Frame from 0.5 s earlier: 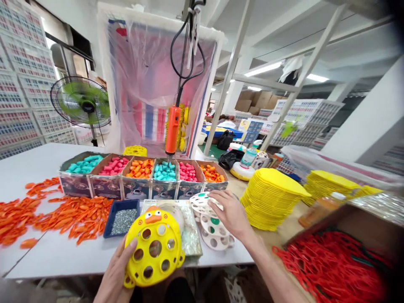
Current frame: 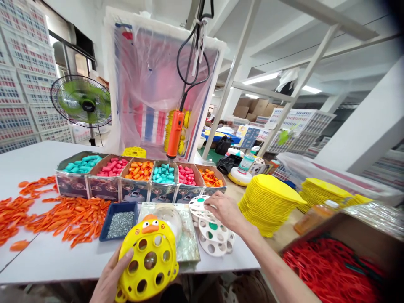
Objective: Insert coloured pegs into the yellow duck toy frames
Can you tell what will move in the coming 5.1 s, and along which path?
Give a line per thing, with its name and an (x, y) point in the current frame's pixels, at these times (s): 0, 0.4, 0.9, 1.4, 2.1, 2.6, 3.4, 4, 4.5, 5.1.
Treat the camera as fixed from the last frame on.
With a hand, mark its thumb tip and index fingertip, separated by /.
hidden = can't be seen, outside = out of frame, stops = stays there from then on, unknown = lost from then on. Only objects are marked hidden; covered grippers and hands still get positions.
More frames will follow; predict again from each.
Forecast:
yellow duck toy frame: (149, 259) (147, 256) (145, 246) (151, 246) (151, 254) (152, 265) (148, 290) (154, 264) (149, 265) (149, 264)
white perforated disc with green centre: (201, 204) (202, 197) (176, 228) (163, 250) (158, 255) (157, 275) outside (149, 276) (139, 273) (139, 269)
left hand: (140, 251)/(132, 235) (139, 250)/(132, 236) (143, 244)/(137, 230) (147, 247)/(138, 232) (145, 248)/(140, 235) (142, 262)/(134, 244) (132, 294)/(133, 254) (161, 296)/(142, 239) (149, 293)/(140, 235) (147, 297)/(145, 238)
right hand: (206, 206)/(203, 207) (208, 209)/(204, 210) (179, 262)/(170, 257) (169, 276)/(169, 261) (165, 269)/(171, 236) (171, 253)/(173, 233) (167, 285)/(162, 253) (168, 255)/(168, 243) (162, 267)/(163, 241) (165, 269)/(168, 241)

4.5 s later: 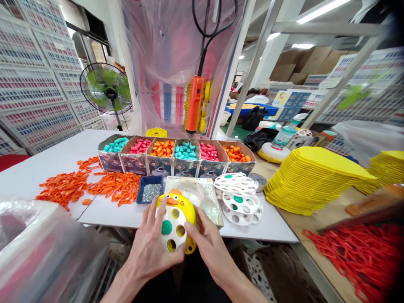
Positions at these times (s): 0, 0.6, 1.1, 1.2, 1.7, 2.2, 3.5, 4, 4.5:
yellow duck toy frame: (176, 221) (176, 221) (176, 224) (175, 222) (172, 221) (174, 223) (111, 268) (85, 266) (87, 272)
white perforated disc with green centre: (169, 227) (169, 224) (168, 227) (169, 226) (170, 224) (173, 225) (104, 274) (81, 277) (85, 273)
flat orange duck foot: (86, 201) (86, 201) (86, 201) (86, 201) (86, 201) (86, 201) (86, 201) (84, 208) (85, 240)
left hand: (178, 240)/(166, 199) (176, 243)/(170, 202) (178, 247)/(170, 202) (180, 247)/(170, 202) (169, 240)/(152, 206) (166, 239)/(158, 209) (81, 262)/(90, 244) (63, 267)/(77, 252) (76, 255)/(88, 245)
right hand: (187, 222)/(186, 205) (189, 224)/(191, 205) (188, 231)/(192, 207) (187, 230)/(193, 206) (187, 225)/(194, 203) (187, 232)/(196, 207) (129, 225)/(132, 219) (67, 213)/(71, 217) (67, 242)/(61, 243)

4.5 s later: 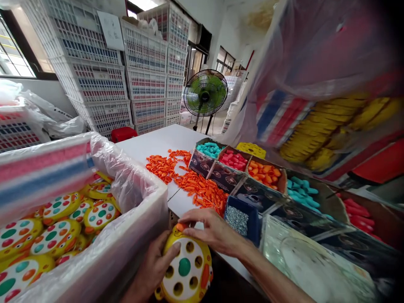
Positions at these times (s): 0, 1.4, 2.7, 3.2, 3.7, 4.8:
yellow duck toy frame: (186, 267) (193, 295) hidden hidden hidden (203, 282)
white perforated disc with green centre: (184, 267) (192, 302) hidden hidden hidden (212, 286)
flat orange duck foot: (181, 226) (197, 257) hidden hidden hidden (233, 300)
flat orange duck foot: hidden hidden hidden (171, 178) (177, 181) (206, 245)
left hand: (181, 243)/(183, 235) (198, 281)/(198, 267) unknown
right hand: (183, 229)/(176, 224) (198, 265)/(195, 259) (167, 184)/(165, 178) (170, 176)/(168, 174) (178, 180)/(174, 178) (210, 251)/(199, 234)

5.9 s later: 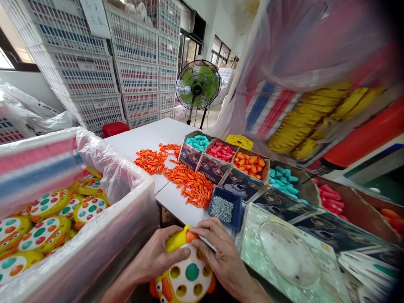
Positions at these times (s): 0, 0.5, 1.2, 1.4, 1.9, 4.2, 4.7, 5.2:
yellow duck toy frame: (184, 268) (184, 272) (185, 272) (184, 271) (183, 272) hidden hidden (293, 245)
flat orange duck foot: (211, 285) (214, 296) (211, 288) (211, 286) (212, 289) hidden hidden hidden
flat orange duck foot: (192, 237) (194, 240) (198, 242) (198, 244) (193, 237) hidden hidden hidden
left hand: (193, 254)/(189, 247) (194, 260)/(192, 250) (193, 260)/(194, 253) (192, 263)/(195, 253) (191, 257)/(193, 242) unknown
right hand: (196, 242)/(189, 232) (199, 246)/(192, 236) (202, 248)/(195, 240) (198, 247)/(197, 228) (196, 244)/(190, 228) outside outside (400, 210)/(401, 199)

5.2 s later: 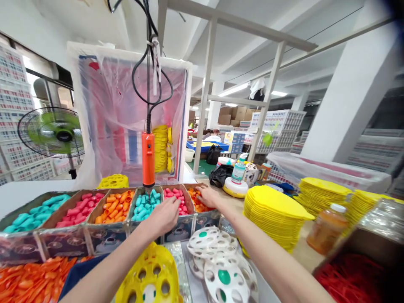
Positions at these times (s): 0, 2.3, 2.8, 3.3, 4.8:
right hand: (197, 196)/(197, 189) (163, 274)/(151, 272) (162, 274)/(145, 269) (162, 273)/(148, 267) outside

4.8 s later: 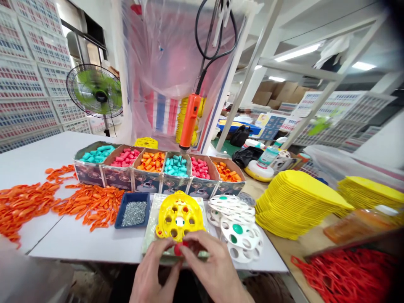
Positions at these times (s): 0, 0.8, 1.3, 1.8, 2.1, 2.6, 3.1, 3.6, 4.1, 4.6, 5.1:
pink peg: (179, 249) (177, 205) (174, 209) (174, 208) (174, 208) (174, 208) (174, 208) (174, 208) hidden hidden hidden
teal peg: hidden hidden hidden hidden hidden hidden (184, 161) (197, 180) (178, 212) (168, 218) (169, 219)
orange peg: hidden hidden hidden hidden hidden hidden hidden (147, 173) (142, 228) (142, 239) (151, 238)
left hand: (173, 259)/(173, 242) (164, 248)/(164, 230) (164, 247)/(164, 230) (163, 246)/(163, 229) (153, 222)/(153, 209) (154, 164)/(155, 161) (161, 163)/(159, 160) (149, 175)/(151, 172) (141, 231)/(143, 223) (143, 243)/(146, 235) (149, 242)/(150, 234)
right hand: (183, 245)/(182, 242) (179, 207)/(172, 202) (184, 209)/(171, 214) (183, 201)/(177, 202) (194, 183)/(189, 183) (185, 168)/(183, 168) (185, 163)/(183, 158) (193, 185)/(190, 176) (178, 216)/(173, 209) (169, 225)/(164, 214) (167, 222)/(167, 219)

